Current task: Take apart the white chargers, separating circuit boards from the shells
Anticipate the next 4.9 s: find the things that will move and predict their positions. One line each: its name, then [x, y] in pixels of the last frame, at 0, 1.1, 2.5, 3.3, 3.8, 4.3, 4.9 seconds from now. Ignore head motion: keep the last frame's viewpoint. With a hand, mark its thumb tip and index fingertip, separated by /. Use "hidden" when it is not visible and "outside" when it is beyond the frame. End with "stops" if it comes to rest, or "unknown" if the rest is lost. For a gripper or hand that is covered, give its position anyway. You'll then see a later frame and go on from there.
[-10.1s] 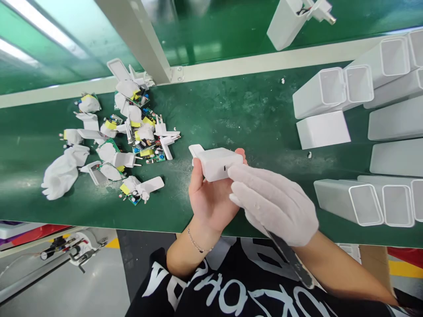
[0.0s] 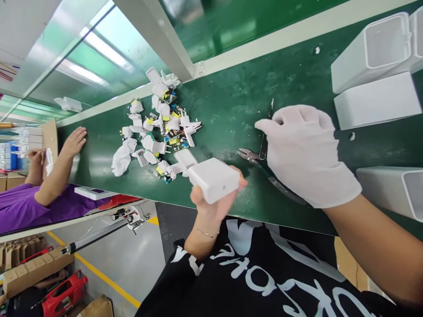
white charger with attached plug cap: [213, 179] [256, 200] [248, 196] hidden hidden hidden hidden
left hand: [204, 188]/[224, 174] [241, 195]/[249, 173] [236, 195]/[243, 172] unknown
right hand: [273, 134]/[260, 137] [240, 193]/[217, 177] [275, 193]/[305, 201] unknown

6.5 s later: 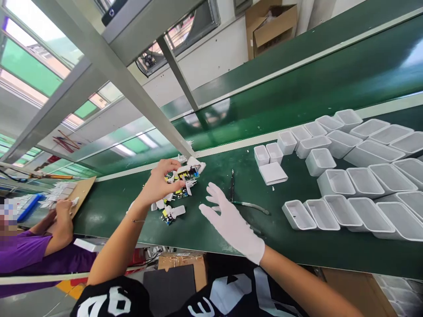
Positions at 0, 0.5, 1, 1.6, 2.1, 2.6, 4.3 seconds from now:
green circuit board with white pad and plug cap: [180, 179] [259, 216] [325, 213] [303, 217] outside outside [294, 236]
white charger shell: [261, 156] [261, 156] [261, 153] [241, 192] [262, 149] [263, 152] [263, 152]
white charger shell: [336, 183] [336, 183] [336, 183] [336, 183] [336, 183] [335, 180] [230, 221]
left hand: [184, 181]/[181, 176] [258, 241]/[248, 208] [265, 162]/[258, 148] [243, 205]/[246, 175] [265, 158]/[260, 141] [317, 185]/[324, 189] [230, 243]/[245, 207]
right hand: [201, 207]/[207, 185] [250, 217]/[252, 188] [353, 218]/[324, 188] [312, 231]/[300, 194] unknown

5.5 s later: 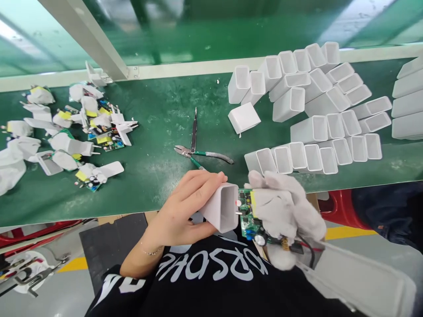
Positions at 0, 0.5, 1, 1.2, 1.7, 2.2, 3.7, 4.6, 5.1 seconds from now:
green circuit board with white pad and plug cap: hidden [252, 216] [251, 215] [252, 213] [252, 213] [254, 222] hidden [166, 196] [157, 201]
white charger shell: [220, 207] [218, 207] [223, 208] [224, 207] [226, 208] [227, 219] [140, 174] [156, 198] [150, 204]
left hand: [223, 213]/[234, 175] [225, 216]/[237, 176] [230, 218]/[241, 178] [230, 219]/[243, 180] [236, 224]/[244, 182] [237, 229]/[244, 191] [124, 166]/[157, 157] [172, 205]/[158, 187] [167, 210]/[151, 194]

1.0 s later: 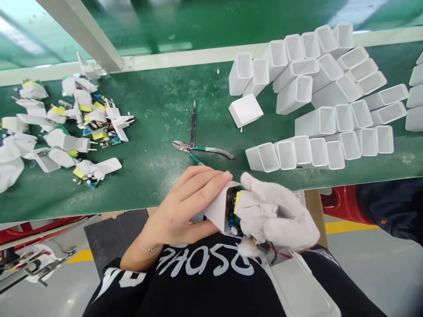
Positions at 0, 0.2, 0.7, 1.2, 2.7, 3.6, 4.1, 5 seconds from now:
green circuit board with white pad and plug cap: [251, 215] [252, 214] [253, 213] [254, 223] hidden [164, 194] [155, 198] [149, 189]
white charger shell: [220, 208] [221, 208] [222, 208] [223, 218] [144, 169] [161, 194] [154, 199] [147, 190]
left hand: [229, 216]/[241, 175] [230, 217]/[243, 178] [236, 222]/[244, 180] [236, 228]/[244, 189] [118, 163]/[154, 153] [171, 201]/[156, 184] [166, 207]/[149, 191] [164, 198]/[143, 185]
right hand: [261, 230]/[244, 217] [260, 229]/[251, 219] [246, 228]/[238, 196] [250, 242]/[240, 227] [192, 186]/[183, 168] [170, 218]/[152, 189] [170, 215]/[141, 205] [194, 193]/[185, 170]

